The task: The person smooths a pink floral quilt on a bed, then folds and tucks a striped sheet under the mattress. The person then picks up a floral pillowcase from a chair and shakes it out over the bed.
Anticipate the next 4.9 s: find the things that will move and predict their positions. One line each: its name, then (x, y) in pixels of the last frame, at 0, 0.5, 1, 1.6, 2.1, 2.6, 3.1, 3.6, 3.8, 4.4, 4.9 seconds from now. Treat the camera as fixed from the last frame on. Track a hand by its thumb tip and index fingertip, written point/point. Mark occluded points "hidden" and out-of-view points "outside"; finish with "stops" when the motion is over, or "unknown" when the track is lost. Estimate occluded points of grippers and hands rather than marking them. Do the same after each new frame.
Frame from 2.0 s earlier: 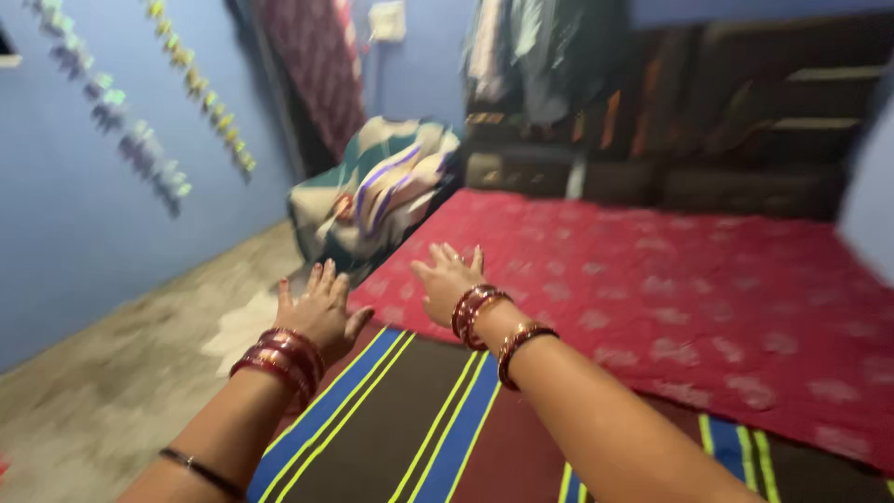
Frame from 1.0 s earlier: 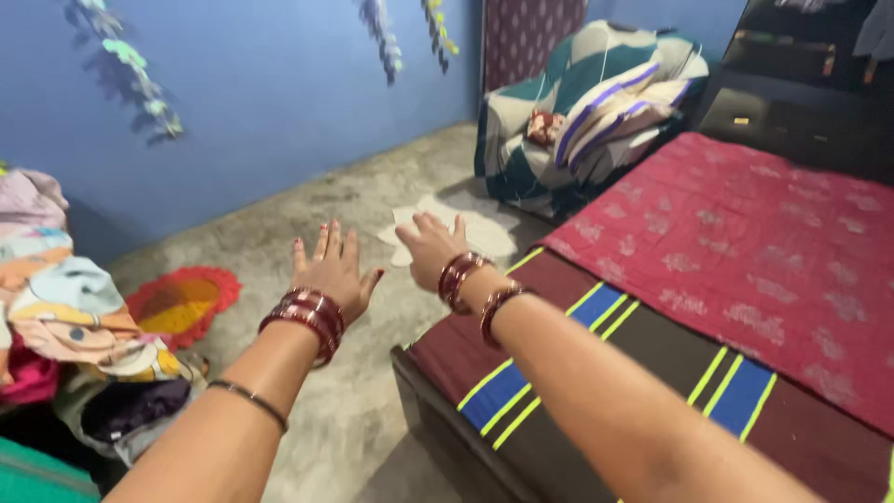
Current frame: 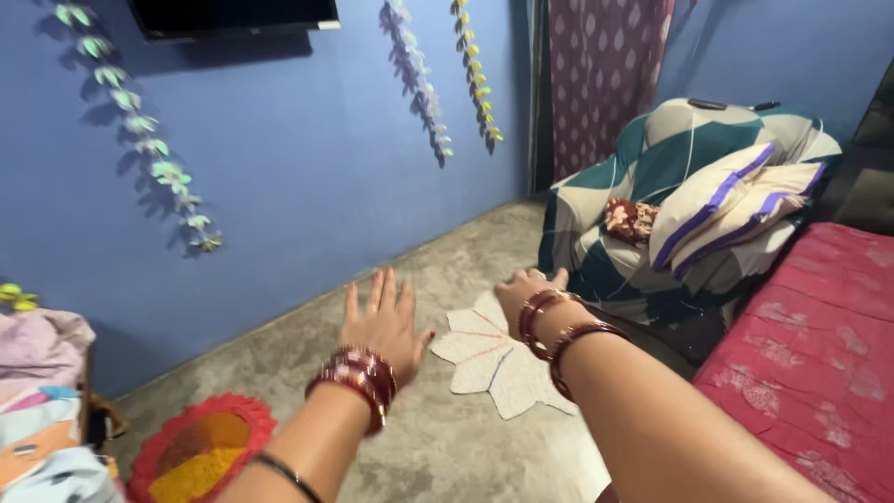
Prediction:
left hand: (429, 328)/(405, 278) (408, 282)/(401, 245) (434, 272)/(428, 243) (487, 181)/(481, 159) (516, 146)/(514, 126) (568, 150)/(564, 134) (601, 131)/(602, 114) (626, 153)/(634, 139) (629, 158)/(641, 144) (628, 185)/(640, 175) (631, 209)/(642, 203)
right hand: (524, 325)/(505, 299) (441, 287)/(439, 279) (458, 264)/(462, 256) (513, 187)/(517, 183) (536, 150)/(537, 141) (582, 153)/(584, 144) (620, 152)/(631, 142) (639, 160)/(652, 156) (647, 162)/(659, 159) (655, 186)/(663, 186) (649, 205)/(658, 202)

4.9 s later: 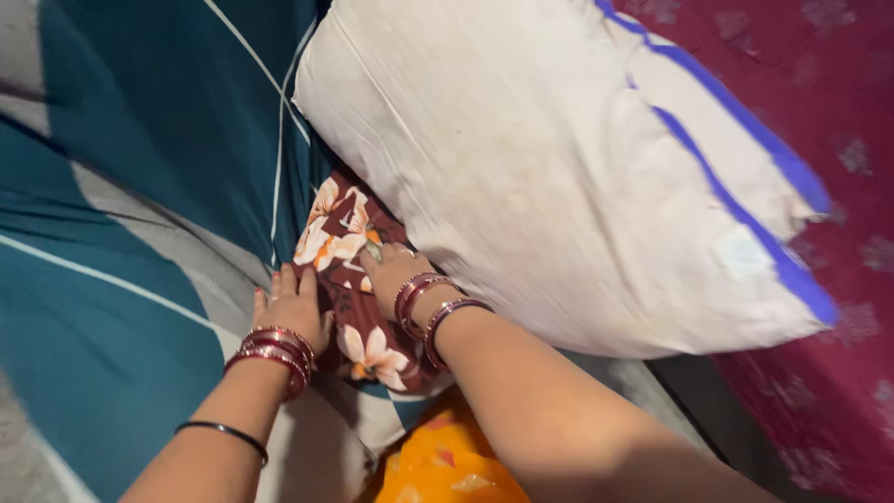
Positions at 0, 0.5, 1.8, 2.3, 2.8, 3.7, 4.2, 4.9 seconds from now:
maroon floral pillowcase: (353, 286) (356, 280) (82, 208) hidden hidden outside outside outside
left hand: (331, 312)/(304, 263) (339, 294)/(294, 278) outside unknown
right hand: (383, 288)/(365, 251) (386, 290)/(373, 262) (286, 109)/(277, 104) outside unknown

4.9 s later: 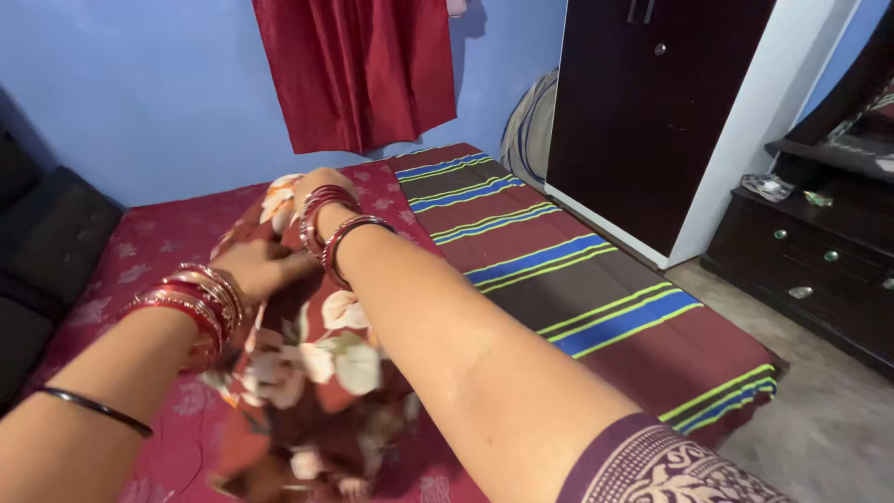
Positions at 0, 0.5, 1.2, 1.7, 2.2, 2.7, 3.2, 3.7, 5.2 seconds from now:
maroon floral pillowcase: (314, 356) (332, 327) (336, 281) (295, 268) (267, 279) (280, 266) (289, 205) (328, 221) (332, 263)
left hand: (316, 260)/(288, 264) (265, 188)/(252, 224) (278, 171)/(267, 174) (228, 153)/(225, 160) (226, 141)/(225, 148) (250, 139)/(225, 140) (205, 157)/(192, 153) (182, 140)/(171, 136) (269, 148)/(253, 147)
right hand: (289, 216)/(308, 210) (329, 146)/(349, 169) (322, 158)/(332, 172) (296, 145)/(313, 159) (266, 176)/(286, 159) (281, 146)/(277, 140) (269, 7)/outside (384, 70)/(376, 66) (279, 150)/(300, 160)

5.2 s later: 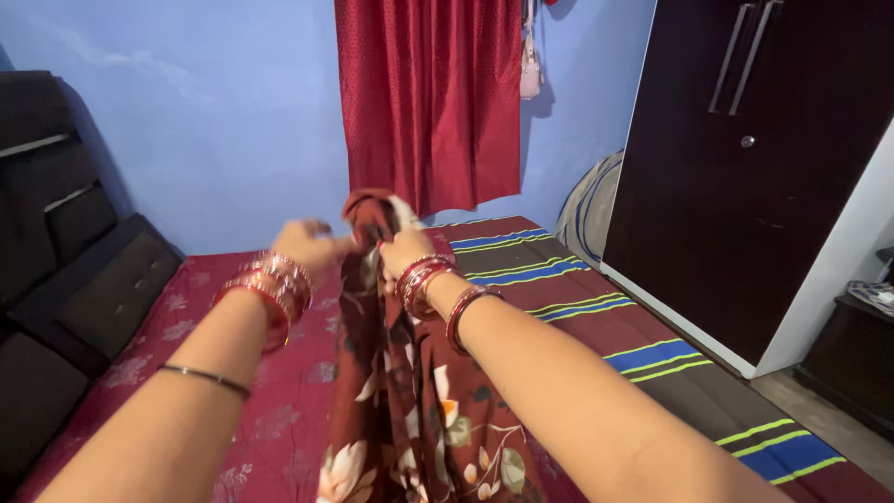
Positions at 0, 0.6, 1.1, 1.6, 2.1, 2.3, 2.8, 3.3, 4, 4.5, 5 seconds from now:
maroon floral pillowcase: (405, 377) (413, 350) (395, 375) (383, 347) (403, 317) (395, 324) (414, 371) (408, 397) (395, 453) (387, 460) (392, 460)
left hand: (353, 237)/(333, 231) (361, 201)/(384, 218) (363, 258)/(366, 261) (346, 203)/(342, 221) (335, 240)/(319, 238) (325, 225)/(314, 226) (408, 238)/(375, 243) (390, 287)/(378, 301) (381, 273)/(352, 285) (364, 298)/(361, 297) (382, 371)/(360, 365)
right hand: (363, 239)/(383, 249) (395, 126)/(385, 139) (395, 254)/(387, 235) (410, 291)/(412, 283) (464, 162)/(468, 161) (472, 172)/(469, 180) (419, 169)/(423, 175) (414, 188)/(418, 201) (392, 368)/(397, 369) (390, 379)/(401, 373) (375, 305)/(376, 313)

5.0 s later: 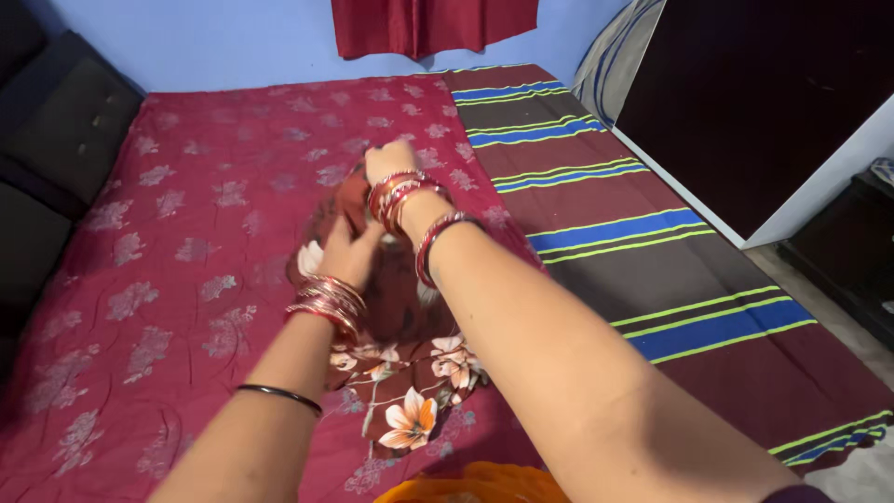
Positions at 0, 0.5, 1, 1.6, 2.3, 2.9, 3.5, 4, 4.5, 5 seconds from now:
maroon floral pillowcase: (394, 307) (374, 313) (373, 317) (408, 277) (385, 227) (395, 281) (376, 289) (360, 285) (367, 302) (382, 306)
left hand: (382, 220)/(357, 214) (320, 222)/(323, 234) (334, 192)/(339, 195) (379, 154)/(347, 157) (320, 96)/(316, 96) (284, 99)/(289, 86) (322, 130)/(327, 131) (288, 120)/(288, 136) (308, 152)/(314, 183) (287, 113)/(325, 140)
right hand: (371, 147)/(372, 158) (345, 237)/(366, 239) (382, 255)/(382, 259) (366, 110)/(381, 123) (389, 19)/(400, 39) (351, 177)/(395, 162) (361, 86)/(344, 96) (406, 179)/(405, 144) (414, 204)/(410, 198) (351, 111)/(328, 119)

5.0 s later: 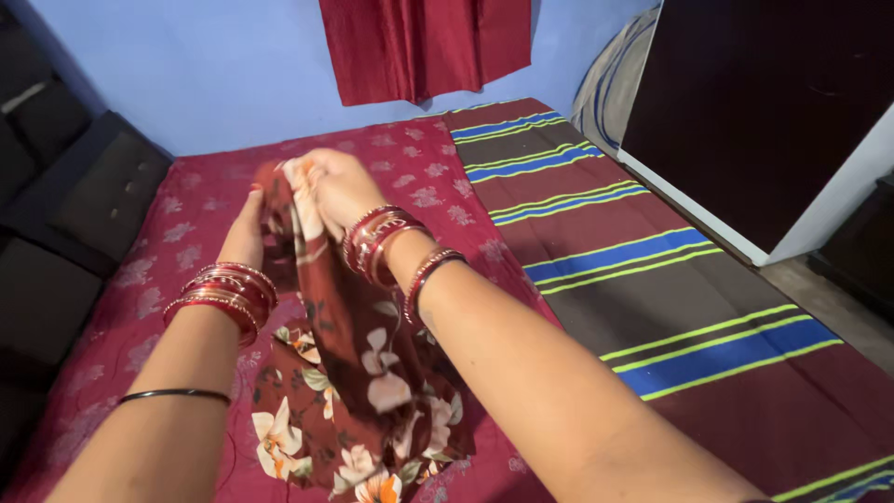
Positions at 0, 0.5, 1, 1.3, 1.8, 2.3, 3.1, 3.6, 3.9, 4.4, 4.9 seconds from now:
maroon floral pillowcase: (356, 356) (363, 321) (293, 136) (330, 225) (322, 278) (336, 284) (374, 336) (364, 370) (366, 366) (323, 337) (319, 256)
left hand: (258, 186)/(299, 205) (307, 209)/(309, 211) outside outside (123, 44)/(149, 67) (207, 123)/(215, 136) (368, 268)/(360, 248) (399, 387)/(396, 369) (393, 386)/(391, 366) (362, 305)/(338, 285) (178, 83)/(181, 82)
right hand: (320, 177)/(300, 186) (345, 131)/(329, 140) outside outside/(364, 0) (354, 37)/(359, 52) (387, 152)/(403, 121) (417, 272)/(430, 260) (436, 428)/(471, 419) (419, 424)/(440, 433) (324, 190)/(337, 198) outside

